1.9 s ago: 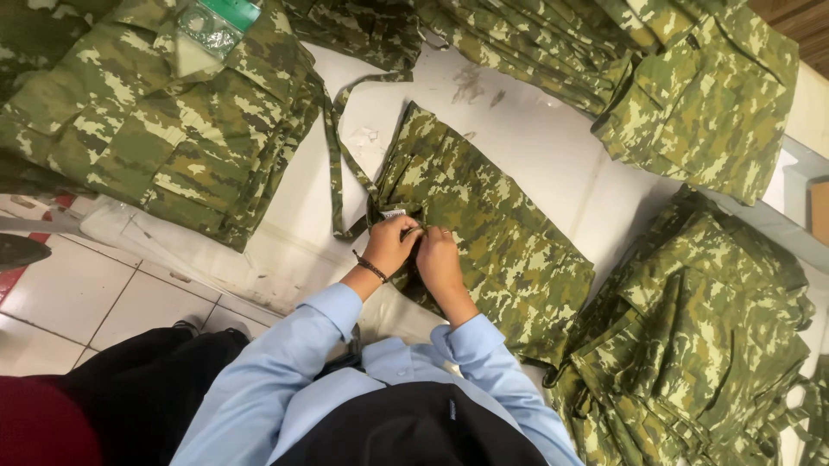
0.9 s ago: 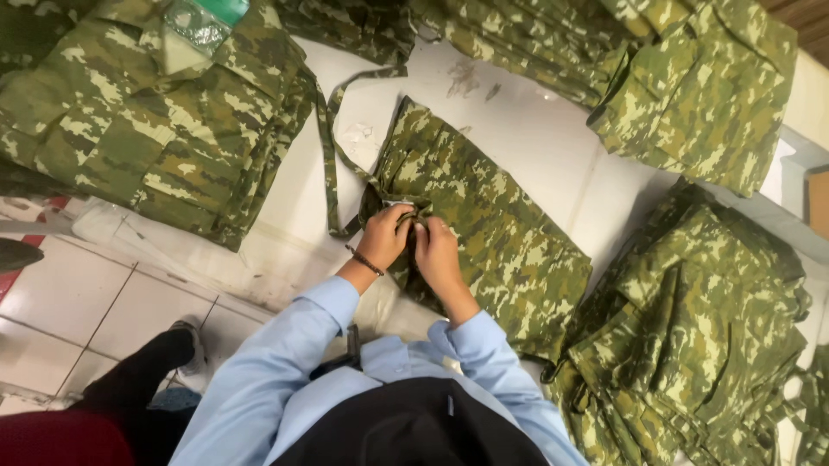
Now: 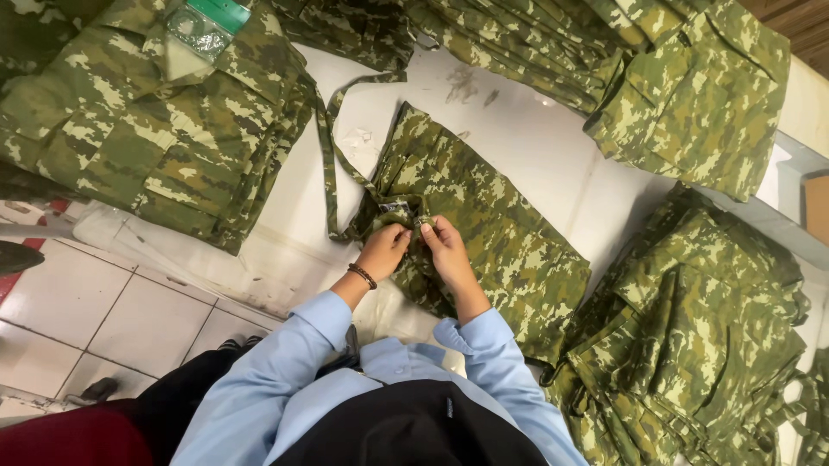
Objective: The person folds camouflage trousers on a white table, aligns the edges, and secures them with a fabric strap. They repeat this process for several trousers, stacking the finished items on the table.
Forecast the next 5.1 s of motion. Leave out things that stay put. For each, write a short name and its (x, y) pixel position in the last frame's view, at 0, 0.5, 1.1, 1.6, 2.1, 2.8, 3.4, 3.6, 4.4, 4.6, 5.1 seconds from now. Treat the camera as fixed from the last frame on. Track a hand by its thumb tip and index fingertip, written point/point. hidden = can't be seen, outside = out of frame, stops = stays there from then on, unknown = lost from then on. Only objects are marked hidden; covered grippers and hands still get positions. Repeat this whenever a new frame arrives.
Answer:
left hand: (409, 232)/(409, 239) (424, 239)/(425, 248) (435, 246)/(423, 255) (408, 249)/(405, 259) (369, 233)/(360, 236) (351, 257)/(357, 248) (350, 252)/(344, 256) (353, 251)/(350, 249) (261, 325)/(248, 319) (341, 282)/(321, 253) (306, 260)/(305, 266)
right hand: (425, 225)/(422, 231) (422, 225)/(430, 231) (421, 222)/(428, 230) (393, 240)/(402, 244) (382, 270)/(384, 259) (360, 174)/(364, 172) (370, 204)/(395, 187) (369, 240)/(368, 237) (388, 262)/(394, 236) (358, 274)/(360, 233) (366, 231)/(389, 198)

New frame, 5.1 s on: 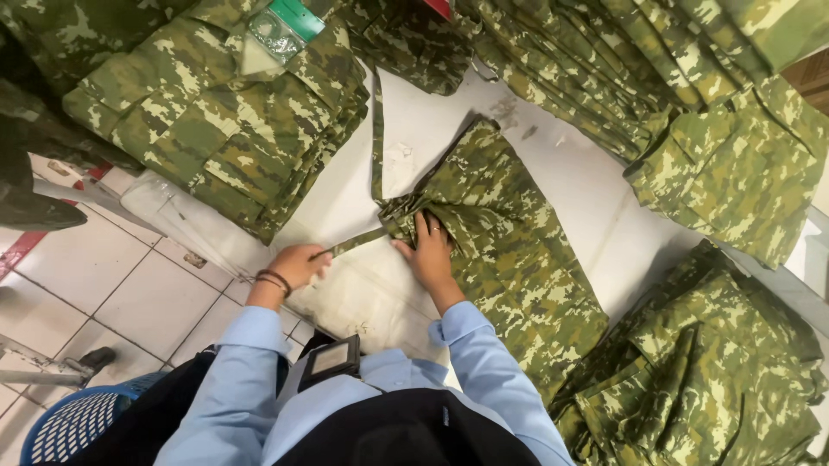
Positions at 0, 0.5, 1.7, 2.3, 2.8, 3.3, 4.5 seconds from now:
left hand: (332, 260)/(329, 265) (399, 229)/(394, 224) (396, 230)/(396, 225) (402, 218)/(411, 220) (418, 201)/(419, 202) (391, 213)/(394, 216) (415, 212)/(408, 207)
right hand: (392, 241)/(419, 212) (436, 234)/(434, 224) (416, 231)/(418, 225) (456, 245)/(455, 230) (430, 249)/(439, 225) (397, 252)/(416, 217) (464, 223)/(480, 203)

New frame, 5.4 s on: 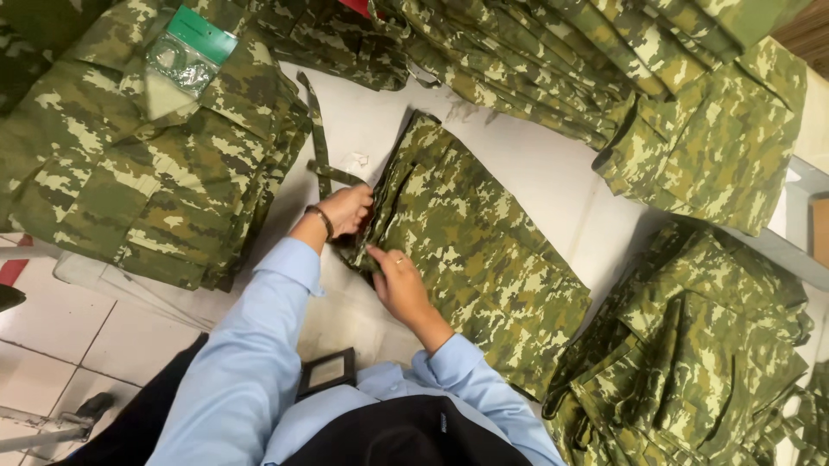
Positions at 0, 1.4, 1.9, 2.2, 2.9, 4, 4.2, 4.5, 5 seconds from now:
camouflage trousers with straps: (473, 251) (482, 259) (478, 269) (477, 275) (480, 262) (464, 289) (467, 280) (476, 266) (470, 261)
left hand: (380, 193)/(377, 208) (311, 290)/(304, 285) (234, 366)/(227, 358) (223, 407)/(222, 422) (358, 257)/(358, 261) (338, 332)/(336, 329) (291, 383)/(292, 380) (347, 244)/(341, 247) (396, 172)/(397, 165)
right hand: (378, 272)/(371, 251) (408, 235)/(421, 222) (401, 228)/(409, 226) (404, 228)/(410, 228) (400, 239)/(397, 241) (378, 295)/(380, 271) (356, 276)/(359, 240) (382, 251)/(383, 233) (375, 285)/(369, 262)

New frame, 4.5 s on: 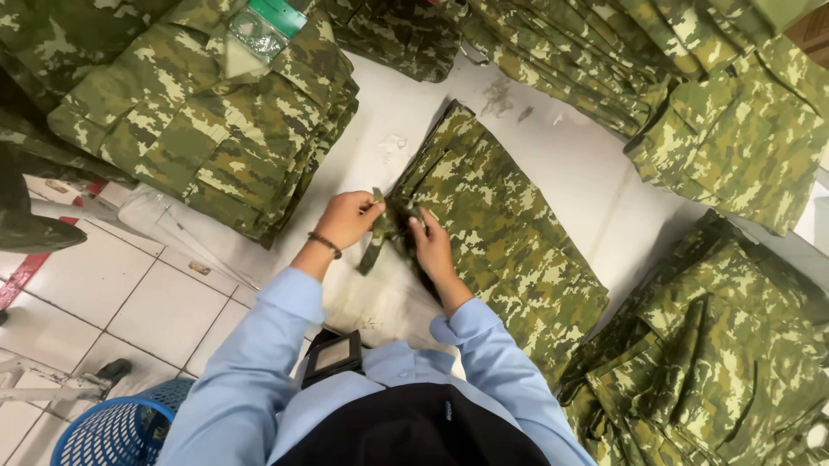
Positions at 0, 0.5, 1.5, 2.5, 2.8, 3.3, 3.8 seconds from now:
camouflage trousers with straps: (501, 241) (494, 242) (486, 252) (458, 218) (462, 215) (451, 190) (452, 238)
left hand: (382, 208)/(376, 211) (429, 155)/(429, 151) (412, 220)/(404, 192) (416, 219)/(400, 205) (433, 222)/(407, 206) (513, 219)/(530, 200) (449, 231)/(450, 201)
right hand: (412, 222)/(414, 205) (404, 251)/(401, 227) (566, 319)/(595, 328) (514, 207)/(523, 190) (414, 228)/(435, 230) (493, 243)/(490, 223) (488, 200)/(481, 198)

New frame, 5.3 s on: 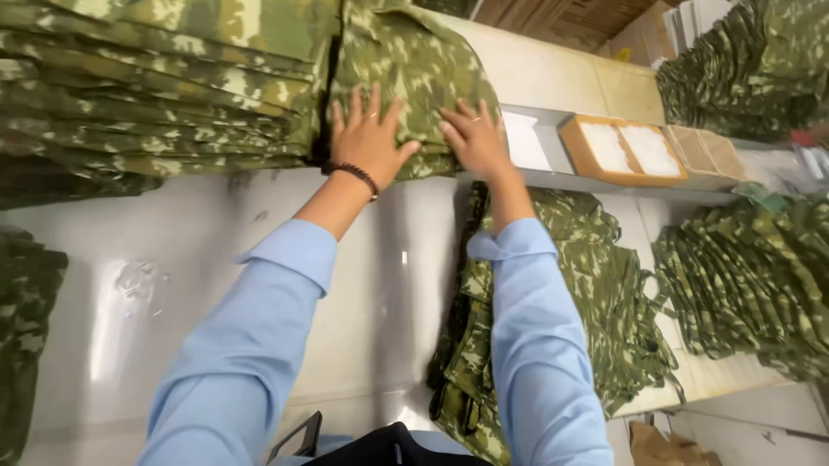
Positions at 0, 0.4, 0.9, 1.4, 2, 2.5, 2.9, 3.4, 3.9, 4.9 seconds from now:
camouflage trousers with straps: (412, 91) (411, 126) stops
camouflage trousers with straps: (551, 298) (551, 298) (521, 292) (442, 291) (246, 385) (278, 358) (285, 352) (277, 348) (276, 355) (284, 303)
left hand: (418, 141)/(397, 95) (377, 233)/(374, 195) (261, 371)/(261, 346) (260, 341)/(300, 344) (68, 402)/(98, 401) (142, 418)/(102, 411) (143, 426)/(94, 422) (138, 418)/(124, 408) (113, 443)/(95, 431) (103, 294)/(145, 285)
right hand: (448, 126)/(448, 106) (484, 265)/(518, 248) (534, 272)/(540, 275) (363, 327)/(359, 325) (374, 439)/(351, 436) (347, 400)/(338, 369) (405, 322)/(427, 295) (382, 335)/(393, 313) (404, 322)/(432, 303) (466, 348)/(476, 353)

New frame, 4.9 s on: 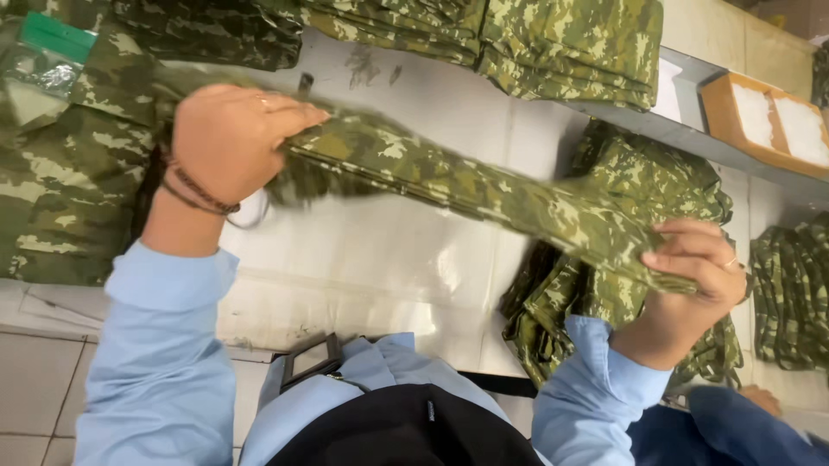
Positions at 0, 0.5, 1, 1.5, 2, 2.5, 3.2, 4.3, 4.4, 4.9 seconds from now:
camouflage trousers with straps: (440, 179) (367, 231) (369, 234) (363, 234) (358, 234) (321, 242) (348, 242) (366, 239) stops
left hand: (292, 128)/(329, 128) (254, 291)/(239, 270) (262, 229)/(244, 213) (255, 225)/(242, 229) (170, 245)/(169, 234) (230, 375)/(254, 363) (223, 332)/(220, 342) (264, 298)/(260, 290) (259, 293)/(257, 290) (268, 294)/(254, 286)
right hand: (628, 252)/(639, 259) (464, 315)/(465, 307) (271, 304)/(268, 260) (385, 231)/(381, 233) (305, 275)/(294, 268) (310, 278)/(316, 297) (266, 336)/(264, 333) (264, 279)/(263, 276) (266, 279)/(265, 276) (267, 271)/(282, 286)

